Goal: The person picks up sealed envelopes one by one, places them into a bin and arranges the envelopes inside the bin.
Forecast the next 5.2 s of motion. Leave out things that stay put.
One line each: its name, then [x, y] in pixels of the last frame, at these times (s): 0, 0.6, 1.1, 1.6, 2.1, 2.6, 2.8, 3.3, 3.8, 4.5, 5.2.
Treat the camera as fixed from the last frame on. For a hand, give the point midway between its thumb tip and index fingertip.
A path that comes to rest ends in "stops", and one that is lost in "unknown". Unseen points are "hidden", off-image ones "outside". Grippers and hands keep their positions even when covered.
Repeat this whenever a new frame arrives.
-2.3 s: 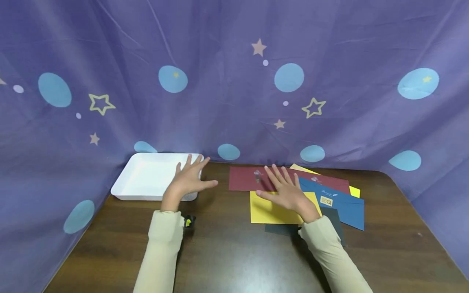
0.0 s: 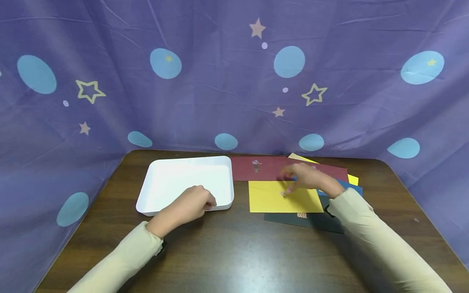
white plastic bin: [188, 184] [199, 190] [201, 194] [198, 197] [191, 197] [191, 203] [191, 205] [191, 207] [188, 198] [187, 190] [185, 191]
left hand: [204, 206] [215, 215] [219, 222] [214, 226] [207, 228] [206, 233] [208, 238] [210, 239] [206, 229] [201, 217] [198, 219]
right hand: [278, 184] [281, 187] [282, 189] [283, 189] [284, 190] [283, 190] [284, 190] [280, 187] [283, 186] [289, 190] [289, 190]

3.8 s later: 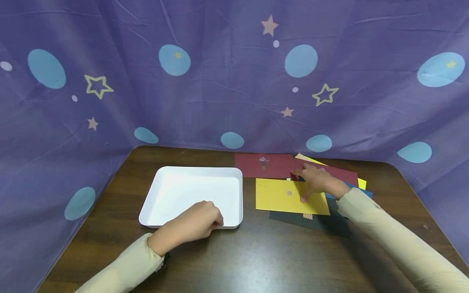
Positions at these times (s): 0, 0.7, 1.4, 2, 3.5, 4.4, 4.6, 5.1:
white plastic bin: [193, 196] [193, 188] [191, 189] [188, 187] stops
left hand: [212, 228] [206, 216] [204, 217] [204, 215] [167, 157] [142, 174] [143, 178] [144, 182]
right hand: [289, 186] [295, 191] [295, 191] [295, 192] [309, 186] [306, 186] stops

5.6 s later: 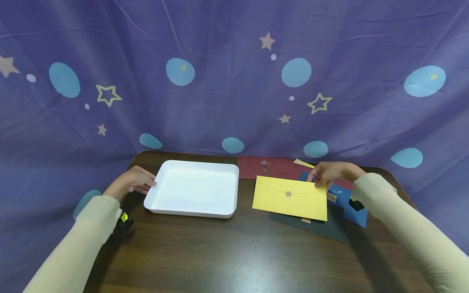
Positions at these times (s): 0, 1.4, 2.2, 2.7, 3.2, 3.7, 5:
yellow envelope with a round seal: [289, 198] [265, 175] [252, 176] [245, 177] [241, 181] [235, 186] [225, 190]
right hand: [306, 187] [284, 165] [272, 163] [266, 164] [260, 166] [253, 170] [243, 174]

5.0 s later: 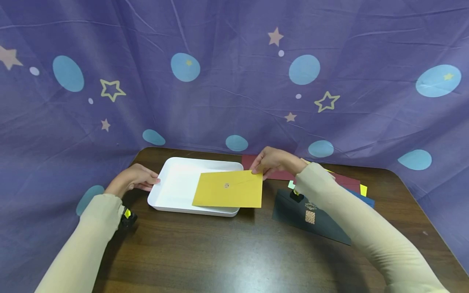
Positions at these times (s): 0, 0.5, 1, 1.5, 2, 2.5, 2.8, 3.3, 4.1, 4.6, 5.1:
yellow envelope with a round seal: [229, 189] [226, 189] [222, 186] [218, 187] [212, 188] [205, 189] [202, 191] [198, 191] stops
right hand: [247, 173] [245, 171] [244, 170] [240, 171] [236, 172] [228, 173] [226, 175] [222, 175] [221, 173] [224, 175] [227, 175]

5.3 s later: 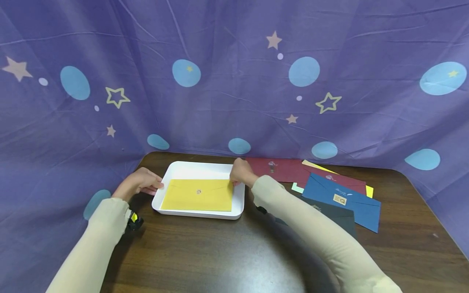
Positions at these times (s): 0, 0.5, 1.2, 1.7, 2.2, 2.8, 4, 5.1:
right hand: [230, 179] [229, 178] [230, 173] [250, 160] [281, 156] [298, 157] [298, 161] [297, 163]

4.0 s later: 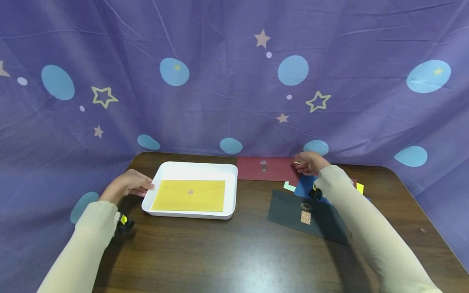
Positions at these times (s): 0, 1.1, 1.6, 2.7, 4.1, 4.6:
dark red envelope with a flower emblem: [265, 168] [267, 166] [267, 166] [268, 158] [230, 178] [224, 182]
right hand: [290, 161] [289, 162] [292, 160] [295, 156] [259, 162] [250, 167]

